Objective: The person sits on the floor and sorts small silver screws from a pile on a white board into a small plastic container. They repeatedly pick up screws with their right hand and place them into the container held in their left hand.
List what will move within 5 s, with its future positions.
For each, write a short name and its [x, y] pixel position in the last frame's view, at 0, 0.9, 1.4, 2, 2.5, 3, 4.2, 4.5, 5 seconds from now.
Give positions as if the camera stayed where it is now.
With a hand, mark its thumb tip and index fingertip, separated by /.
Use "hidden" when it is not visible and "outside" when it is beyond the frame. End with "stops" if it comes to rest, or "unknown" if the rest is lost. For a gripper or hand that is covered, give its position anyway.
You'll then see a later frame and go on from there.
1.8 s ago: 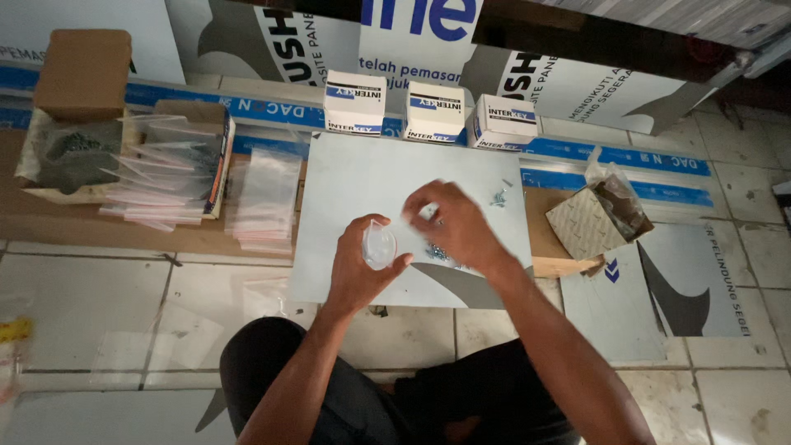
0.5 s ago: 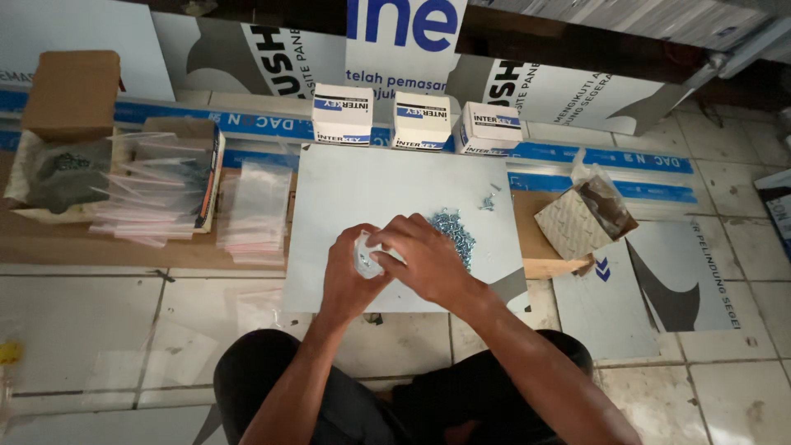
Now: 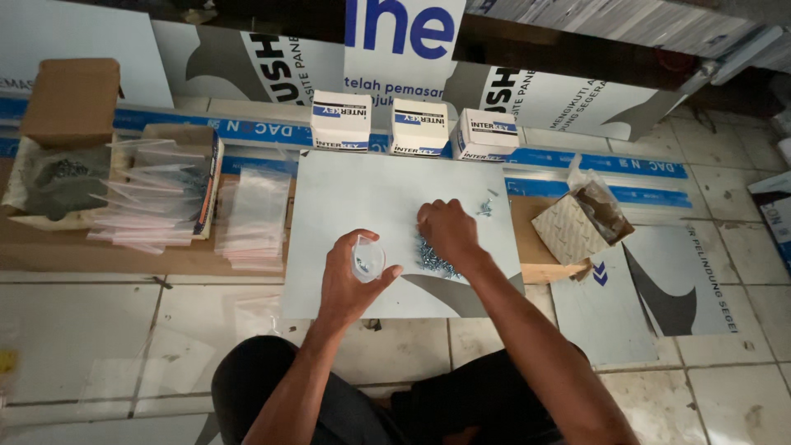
right hand: [424, 225]/[423, 226] [463, 208]/[452, 200] [457, 214]/[458, 209] [424, 211]/[423, 204] [434, 217]/[436, 218] [441, 223]/[445, 224] [436, 247]/[423, 238] [431, 244]/[431, 241] [413, 232]/[412, 227]

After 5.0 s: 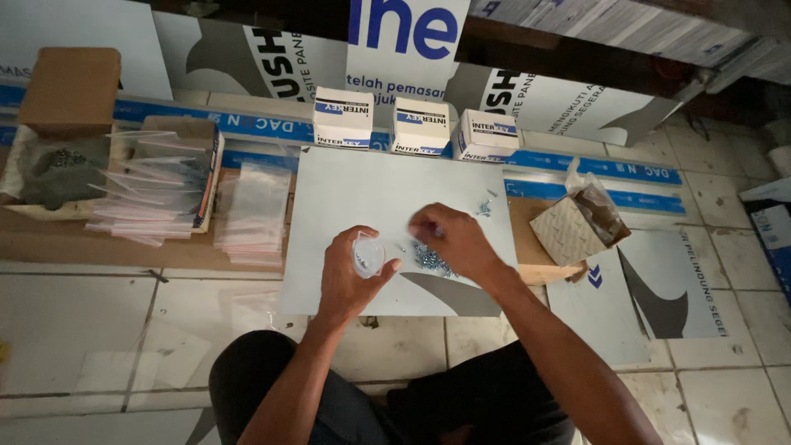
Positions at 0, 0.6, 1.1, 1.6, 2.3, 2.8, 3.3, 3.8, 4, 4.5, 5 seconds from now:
right hand: [412, 229]/[411, 225] [410, 251]/[411, 243] [379, 243]/[377, 232] [468, 201]/[463, 203] [455, 211]/[453, 213] [437, 212]/[437, 212] [404, 217]/[398, 203] [448, 247]/[446, 225] [449, 274]/[454, 237] [398, 267]/[410, 230] [464, 251]/[457, 239]

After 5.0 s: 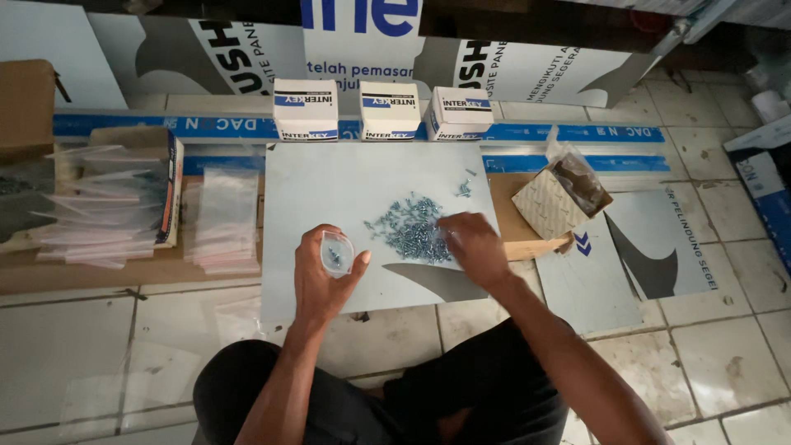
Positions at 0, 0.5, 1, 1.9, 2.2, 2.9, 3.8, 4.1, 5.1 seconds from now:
right hand: [445, 236]/[437, 224] [421, 230]/[420, 224] [398, 220]/[394, 214] [375, 227]/[375, 225] [344, 240]/[333, 232] [366, 215]/[367, 210] [380, 231]/[385, 226] [343, 243]/[344, 232] [454, 225]/[454, 224]

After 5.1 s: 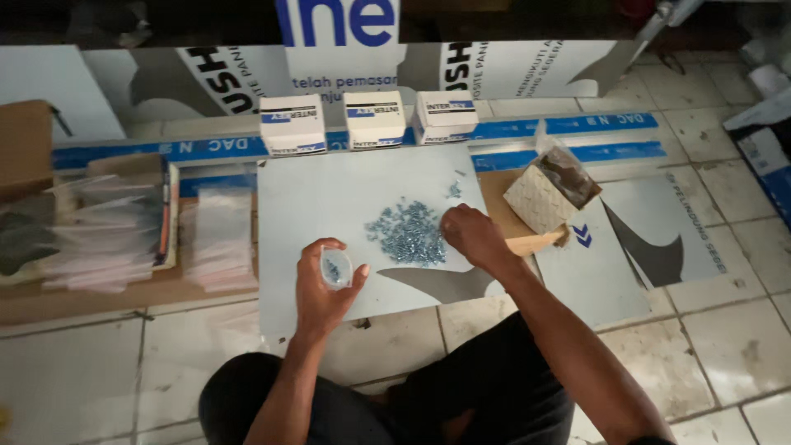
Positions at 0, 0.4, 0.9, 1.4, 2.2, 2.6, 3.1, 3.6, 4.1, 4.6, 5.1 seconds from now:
right hand: [445, 228]/[445, 227] [446, 234]/[441, 226] [448, 230]/[442, 228] [438, 241]/[435, 237] [415, 228]/[410, 222] [446, 235]/[445, 232] [390, 238]/[390, 225] [452, 215]/[445, 211] [443, 232]/[442, 230] [345, 264]/[348, 246] [457, 248]/[451, 237]

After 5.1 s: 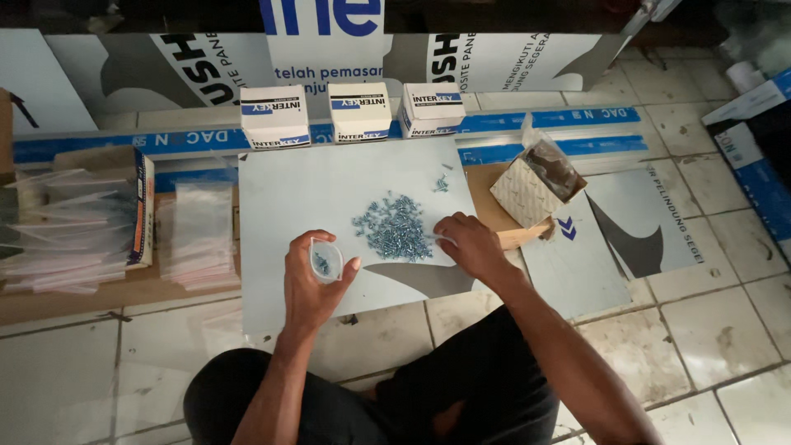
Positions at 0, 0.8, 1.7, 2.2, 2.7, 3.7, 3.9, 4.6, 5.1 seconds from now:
right hand: [443, 243]/[438, 231] [399, 226]/[398, 216] [420, 219]/[414, 217] [425, 221]/[418, 217] [424, 232]/[421, 229] [430, 236]/[425, 231] [427, 237]/[425, 234] [339, 256]/[332, 249] [427, 245]/[423, 241]

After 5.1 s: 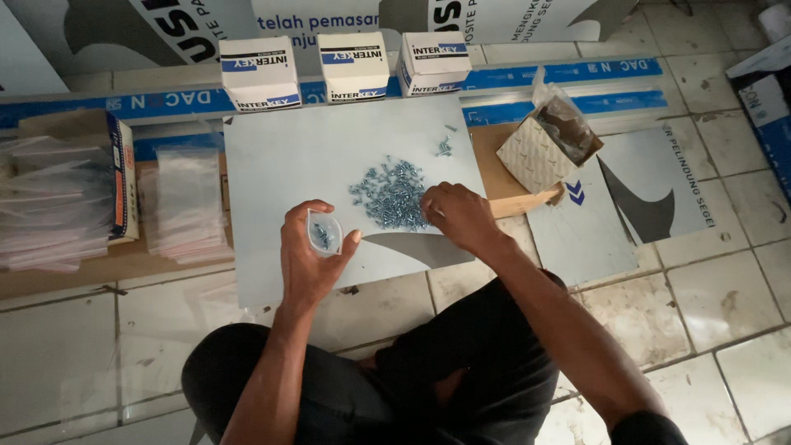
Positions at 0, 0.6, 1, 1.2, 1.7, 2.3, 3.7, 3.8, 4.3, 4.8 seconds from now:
small clear plastic zip bag: [324, 232] [319, 221] [309, 212] [310, 204] [311, 207] [322, 207] [293, 210] [294, 211] [294, 213] [301, 213]
left hand: [358, 236]/[323, 208] [355, 224]/[316, 195] [344, 215]/[307, 187] [344, 206]/[307, 181] [343, 209]/[306, 185] [352, 210]/[322, 184] [330, 207]/[288, 187] [327, 206]/[287, 185] [329, 209]/[289, 187] [333, 214]/[297, 189]
right hand: [429, 213]/[425, 208] [330, 204]/[327, 196] [429, 166]/[423, 165] [434, 186]/[430, 179] [423, 201]/[422, 191] [337, 196]/[334, 190] [358, 187]/[345, 178] [356, 196]/[348, 183] [357, 195]/[358, 194] [312, 187]/[312, 185]

